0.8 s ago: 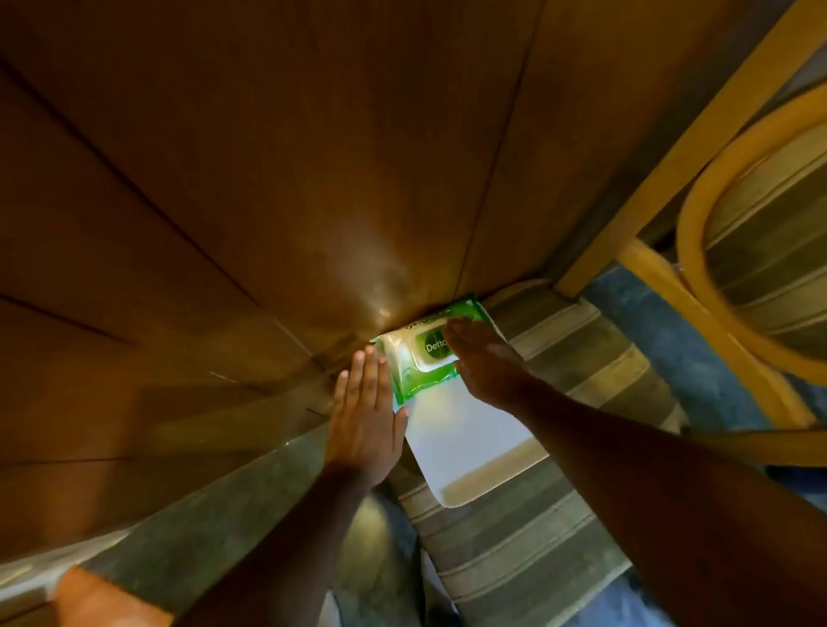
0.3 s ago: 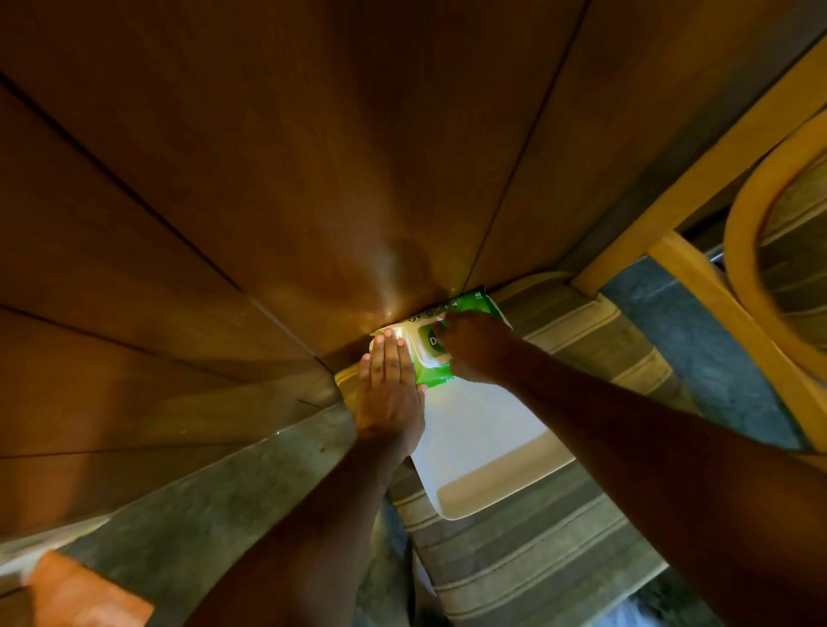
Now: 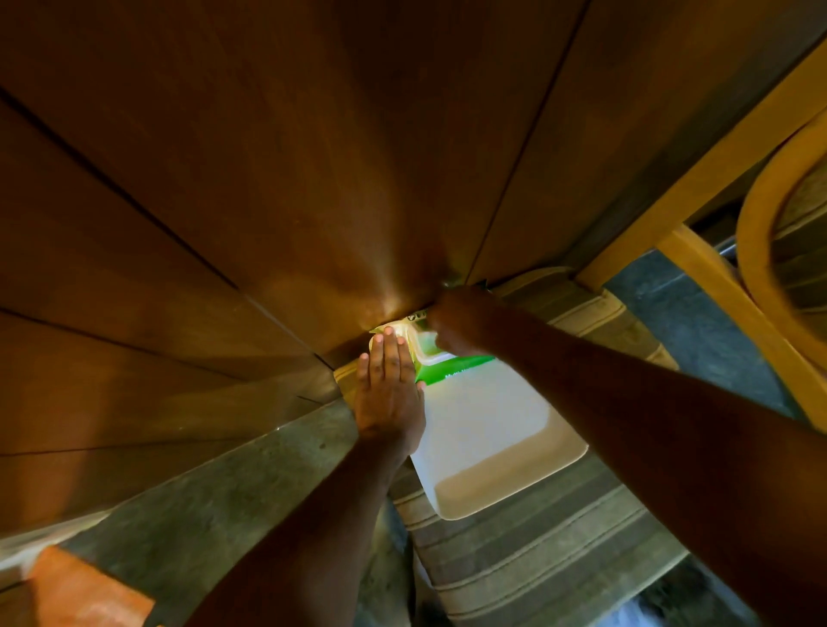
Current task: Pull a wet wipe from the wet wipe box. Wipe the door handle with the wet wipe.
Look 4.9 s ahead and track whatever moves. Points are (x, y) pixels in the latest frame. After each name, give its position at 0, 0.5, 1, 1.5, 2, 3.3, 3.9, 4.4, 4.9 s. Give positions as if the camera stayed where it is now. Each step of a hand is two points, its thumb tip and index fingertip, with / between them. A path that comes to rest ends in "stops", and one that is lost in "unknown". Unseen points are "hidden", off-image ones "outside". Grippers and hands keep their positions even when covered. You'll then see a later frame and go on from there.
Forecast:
green wet wipe pack with flip lid: (434, 346) (440, 339) (440, 339) (453, 344) stops
right hand: (447, 335)/(446, 331) (445, 316)/(463, 323) (443, 324)/(458, 329) (509, 293)/(504, 288) unknown

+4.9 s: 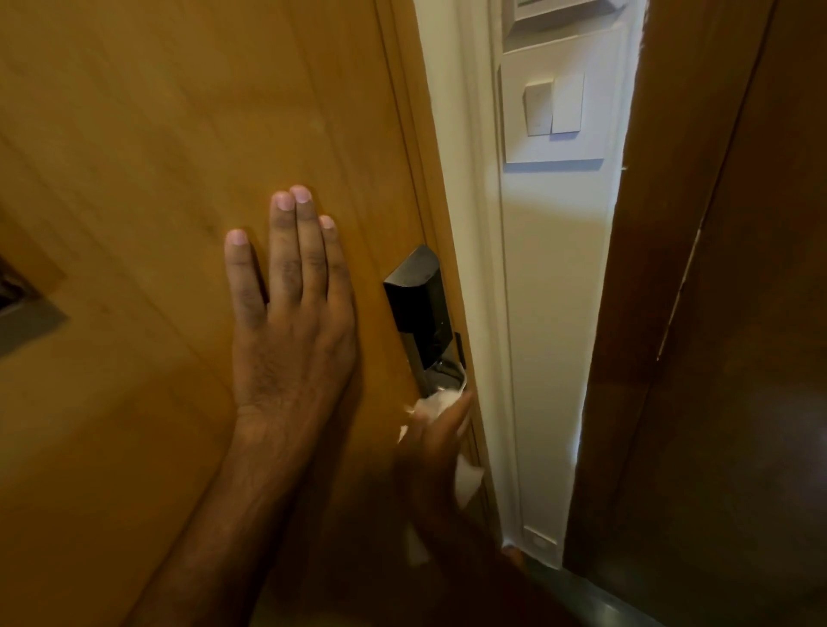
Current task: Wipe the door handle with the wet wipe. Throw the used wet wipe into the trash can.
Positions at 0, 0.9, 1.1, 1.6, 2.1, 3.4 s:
white wet wipe: (439, 433) (421, 479) (462, 476) (462, 466) (513, 468) outside
left hand: (341, 279)/(317, 215) (331, 272)/(304, 201) (342, 270)/(324, 214) (367, 254)/(344, 203) (484, 264)/(481, 199) outside
right hand: (429, 392)/(459, 377) (428, 454)/(428, 446) (445, 442)/(436, 429) (456, 451)/(450, 450) (488, 452)/(519, 422) outside

